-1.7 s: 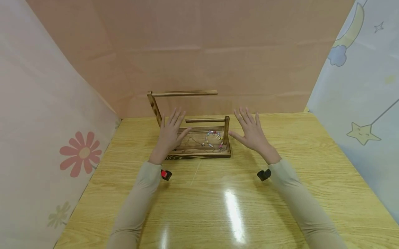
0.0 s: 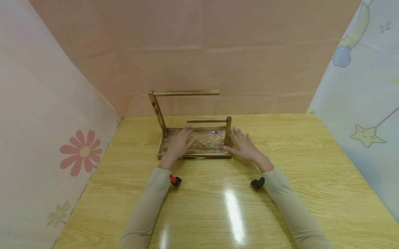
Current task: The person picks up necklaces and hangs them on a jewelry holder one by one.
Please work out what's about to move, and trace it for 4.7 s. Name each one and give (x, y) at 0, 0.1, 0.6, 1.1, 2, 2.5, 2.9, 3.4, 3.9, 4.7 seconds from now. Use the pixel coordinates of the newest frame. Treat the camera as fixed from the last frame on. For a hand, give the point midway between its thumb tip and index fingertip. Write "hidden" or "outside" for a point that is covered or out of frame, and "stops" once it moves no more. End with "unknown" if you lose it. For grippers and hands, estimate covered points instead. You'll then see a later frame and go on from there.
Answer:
left hand: (199, 134) (199, 134) (206, 136) (213, 140) (216, 146) (216, 148) (216, 147) (216, 147) (216, 143) (218, 138)

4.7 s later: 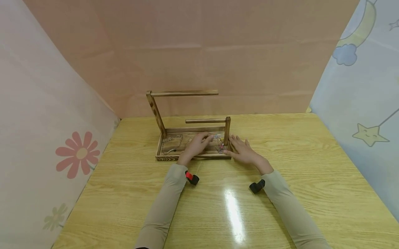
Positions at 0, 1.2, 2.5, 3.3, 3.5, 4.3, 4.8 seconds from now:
colorful beaded necklace: (217, 142) (215, 142) (211, 142) (211, 142) (210, 141) (207, 139) (203, 137)
left hand: (217, 138) (216, 133) (215, 129) (214, 127) (213, 126) (209, 122) (205, 120)

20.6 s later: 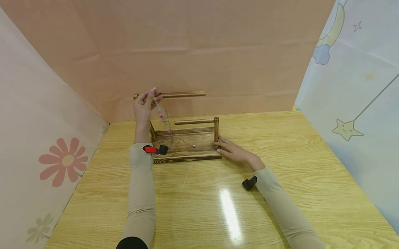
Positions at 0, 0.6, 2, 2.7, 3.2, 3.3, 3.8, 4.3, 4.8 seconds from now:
colorful beaded necklace: (162, 114) (159, 116) (155, 120) (156, 121) stops
left hand: (156, 89) (153, 90) (149, 98) (151, 102) (153, 103) (153, 104) (154, 105) (154, 108) (151, 111)

